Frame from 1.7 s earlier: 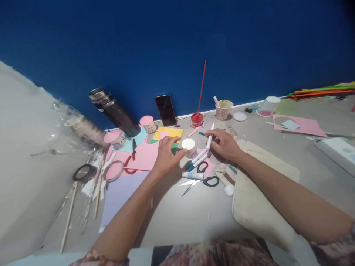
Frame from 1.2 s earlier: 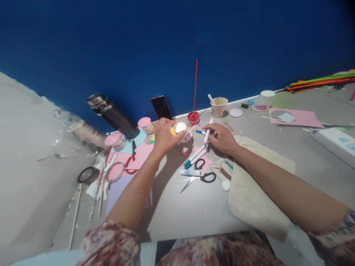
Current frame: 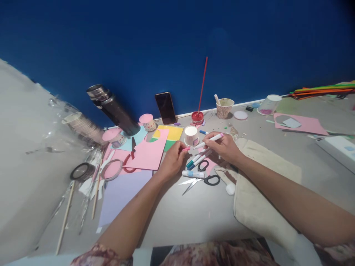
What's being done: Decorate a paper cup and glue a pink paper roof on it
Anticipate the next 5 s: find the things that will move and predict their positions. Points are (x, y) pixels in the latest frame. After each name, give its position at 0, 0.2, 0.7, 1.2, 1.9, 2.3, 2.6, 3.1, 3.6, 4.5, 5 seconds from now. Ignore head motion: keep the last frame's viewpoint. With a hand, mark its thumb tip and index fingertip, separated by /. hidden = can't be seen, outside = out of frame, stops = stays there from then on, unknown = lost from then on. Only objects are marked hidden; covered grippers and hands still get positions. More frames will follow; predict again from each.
white paper cup with drawings: (191, 136) (191, 136) (191, 136) (191, 136) (188, 129) (180, 135) (185, 145) (184, 146) (185, 152) (185, 152) (188, 149)
white marker with pink end: (209, 141) (209, 140) (206, 143) (224, 124) (220, 128) (218, 124) (216, 126) (211, 130) stops
pink marker cap: (186, 149) (189, 149) (191, 152) (215, 123) (213, 122) (213, 121) (210, 123) (205, 127) stops
white marker with green end: (197, 157) (197, 157) (197, 157) (197, 157) (197, 157) (197, 157) (197, 157) (197, 157) (202, 157) (215, 140) (223, 130)
left hand: (187, 149)/(187, 152) (189, 150)/(188, 153) (193, 152)/(193, 156) (187, 146)/(186, 130) (185, 138)/(183, 121) (182, 147)/(172, 126) (186, 159)/(177, 136) (177, 154)/(178, 136) (172, 155)/(172, 133) (187, 168)/(182, 180) (184, 166)/(187, 144)
right hand: (204, 140)/(204, 142) (205, 138)/(204, 140) (200, 143)/(200, 146) (220, 125)/(218, 124) (216, 131)/(213, 127) (221, 136)/(213, 128) (205, 147)/(200, 126) (203, 151)/(200, 151) (208, 160)/(209, 156) (211, 131)/(216, 140) (216, 123)/(219, 130)

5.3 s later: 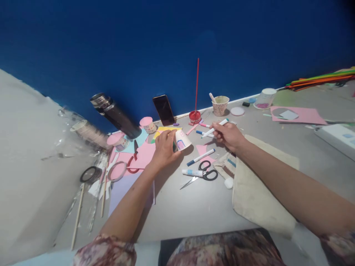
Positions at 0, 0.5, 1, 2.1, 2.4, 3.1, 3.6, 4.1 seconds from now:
white paper cup with drawings: (183, 140) (180, 146) (180, 150) (182, 151) stops
white marker with green end: (215, 128) (211, 144) (208, 150) (211, 146) (211, 147) (213, 144) (215, 144) (208, 133)
left hand: (180, 149)/(178, 131) (178, 157)/(174, 137) (182, 159)/(179, 140) (181, 162)/(178, 140) (182, 162)/(178, 139) (185, 161)/(178, 139) (186, 161)/(177, 140) (188, 163)/(179, 141)
right hand: (209, 123)/(212, 128) (200, 143)/(202, 147) (198, 151)/(198, 154) (201, 147)/(201, 150) (201, 146)/(202, 151) (203, 143)/(205, 149) (204, 141)/(206, 149) (196, 146)/(197, 130)

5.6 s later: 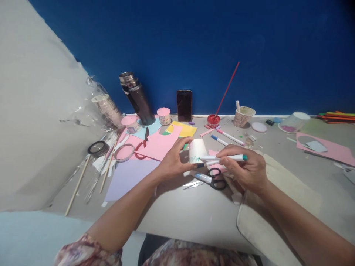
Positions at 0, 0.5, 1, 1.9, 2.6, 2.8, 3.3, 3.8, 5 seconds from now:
white marker with green end: (224, 158) (227, 157) (229, 153) (234, 151) (236, 147) (238, 150) (238, 152) (241, 146) (237, 144)
right hand: (220, 157)/(218, 160) (224, 154)/(222, 159) (229, 150)/(225, 154) (236, 145)/(231, 153) (238, 140)/(232, 147) (243, 141)/(235, 150) (242, 141)/(235, 151) (250, 134)/(239, 143) (232, 144)/(229, 143)

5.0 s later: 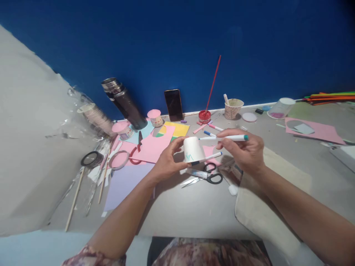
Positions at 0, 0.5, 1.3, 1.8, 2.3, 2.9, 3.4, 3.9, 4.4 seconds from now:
white paper cup with drawings: (194, 149) (191, 149) (192, 149) (192, 148) (192, 147) (193, 148) (195, 149) (193, 148) (187, 145)
white marker with green end: (224, 138) (218, 150) (219, 146) (222, 146) (224, 141) (227, 142) (224, 141) (227, 135) (229, 131)
left hand: (192, 165)/(189, 139) (193, 165)/(189, 140) (193, 164)/(188, 139) (194, 164)/(187, 140) (193, 163)/(185, 141) (194, 165)/(186, 140) (194, 166)/(188, 142) (190, 166)/(186, 139) (184, 155)/(181, 136)
right hand: (219, 139)/(217, 138) (214, 149)/(213, 153) (217, 143)/(215, 151) (218, 140)/(217, 148) (222, 136)/(220, 142) (224, 134)/(222, 142) (222, 135)/(220, 142) (230, 126)/(228, 133) (229, 123)/(228, 129)

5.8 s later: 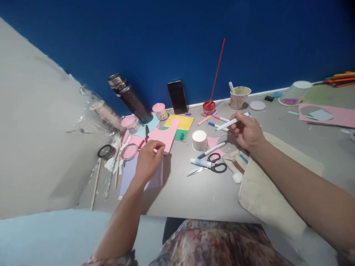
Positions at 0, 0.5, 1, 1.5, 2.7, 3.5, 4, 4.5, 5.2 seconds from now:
white paper cup with drawings: (200, 140) (200, 140) (200, 140) (200, 140) (189, 126) (194, 137) stops
white marker with green end: (229, 123) (231, 120) (219, 121) (216, 129) (215, 135) stops
green marker cap: (182, 136) (183, 134) (190, 131) (196, 136) (204, 133) (201, 131) stops
long red paintbrush: (218, 72) (218, 72) (218, 72) (218, 72) (218, 72) (218, 72) (222, 73) (233, 84) (236, 82)
left hand: (164, 147)/(166, 149) (179, 137)/(185, 133) (189, 134)/(194, 132) (198, 138)/(202, 137) (189, 136)/(182, 118) (192, 144)/(195, 129) (188, 142)/(195, 129) (189, 141)/(195, 128) (180, 141)/(193, 127)
right hand: (232, 111)/(233, 121) (233, 111)/(233, 120) (223, 118)/(219, 124) (213, 129)/(209, 132) (220, 128)/(215, 128) (211, 67)/(221, 66) (214, 80)/(212, 86) (221, 92)/(218, 99) (222, 91)/(221, 100)

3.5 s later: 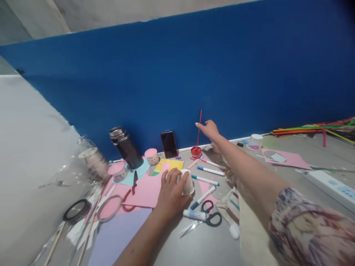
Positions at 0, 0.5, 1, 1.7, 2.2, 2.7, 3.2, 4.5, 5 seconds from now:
white paper cup with drawings: (187, 183) (186, 183) (186, 182) (187, 182) (187, 182) (183, 176) (187, 182) stops
long red paintbrush: (199, 129) (204, 130) (213, 139) (215, 138) (222, 134) (223, 157) (231, 167) stops
left hand: (186, 191)/(188, 174) (182, 189)/(188, 174) (183, 188)/(188, 174) (174, 189)/(186, 173) (173, 188)/(183, 172) (183, 188)/(177, 165) (187, 194)/(182, 172) (189, 193)/(179, 172) (191, 195)/(180, 172)
right hand: (196, 124)/(203, 123) (199, 132)/(198, 136) (206, 142)/(205, 147) (206, 141)/(207, 147) (213, 133)/(215, 140) (224, 152)/(225, 157) (228, 164)/(227, 168) (232, 163)/(231, 167) (229, 165)/(229, 169)

